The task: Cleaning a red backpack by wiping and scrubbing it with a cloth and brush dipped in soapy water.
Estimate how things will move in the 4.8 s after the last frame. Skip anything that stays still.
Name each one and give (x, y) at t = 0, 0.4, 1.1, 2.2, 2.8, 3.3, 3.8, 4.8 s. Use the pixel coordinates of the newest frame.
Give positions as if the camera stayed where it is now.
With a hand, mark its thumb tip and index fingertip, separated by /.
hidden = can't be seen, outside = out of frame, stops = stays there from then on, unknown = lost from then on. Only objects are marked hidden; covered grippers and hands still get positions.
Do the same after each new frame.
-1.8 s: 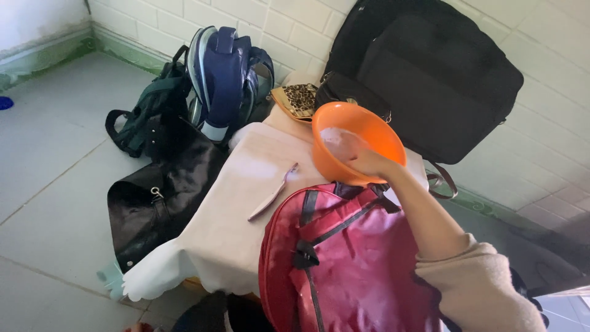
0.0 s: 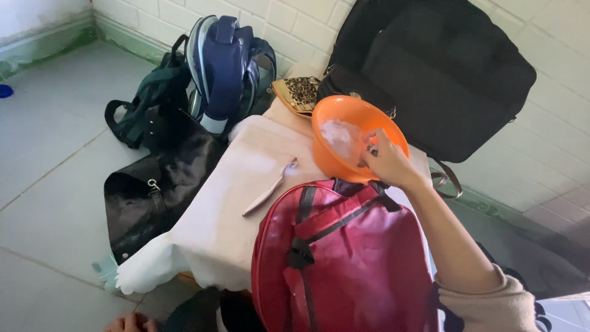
small grey and white cloth: (371, 148) (368, 161) (364, 149) (375, 199) (346, 251) (356, 240) (374, 228) (358, 284)
left hand: (151, 315)/(146, 322) (151, 314)/(146, 315) (148, 315)/(138, 323) (143, 313)/(135, 320) (143, 315)/(133, 320) (140, 313)/(130, 314) (137, 310)/(126, 309) (139, 314)/(130, 317)
right hand: (366, 155)/(368, 142) (370, 164)/(362, 169) (359, 140)/(365, 151) (388, 206)/(363, 189) (376, 281)/(353, 276) (336, 314)/(346, 238) (348, 266)/(367, 220) outside/(349, 315)

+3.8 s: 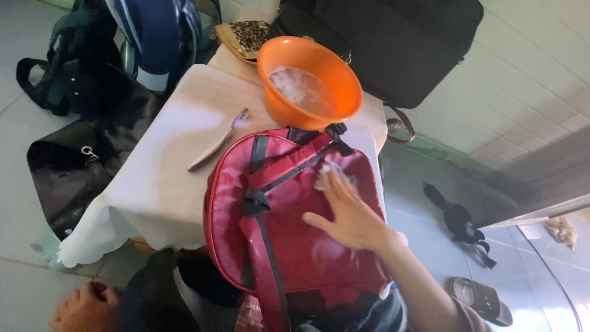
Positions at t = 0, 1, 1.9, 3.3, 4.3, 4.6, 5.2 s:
small grey and white cloth: (334, 178) (318, 232) (301, 193) (331, 205) (305, 235) (318, 245) (298, 247)
left hand: (102, 291)/(89, 292) (104, 294)/(95, 299) (108, 295)/(97, 296) (107, 294)/(94, 299) (93, 304)/(86, 303) (158, 330)/(166, 311) (307, 240)/(292, 199)
right hand: (309, 216)/(325, 170) (303, 307)/(310, 260) (291, 273)/(294, 216) (306, 253)/(326, 206) (301, 308)/(320, 230) (386, 280)/(393, 245) (325, 248)/(342, 177)

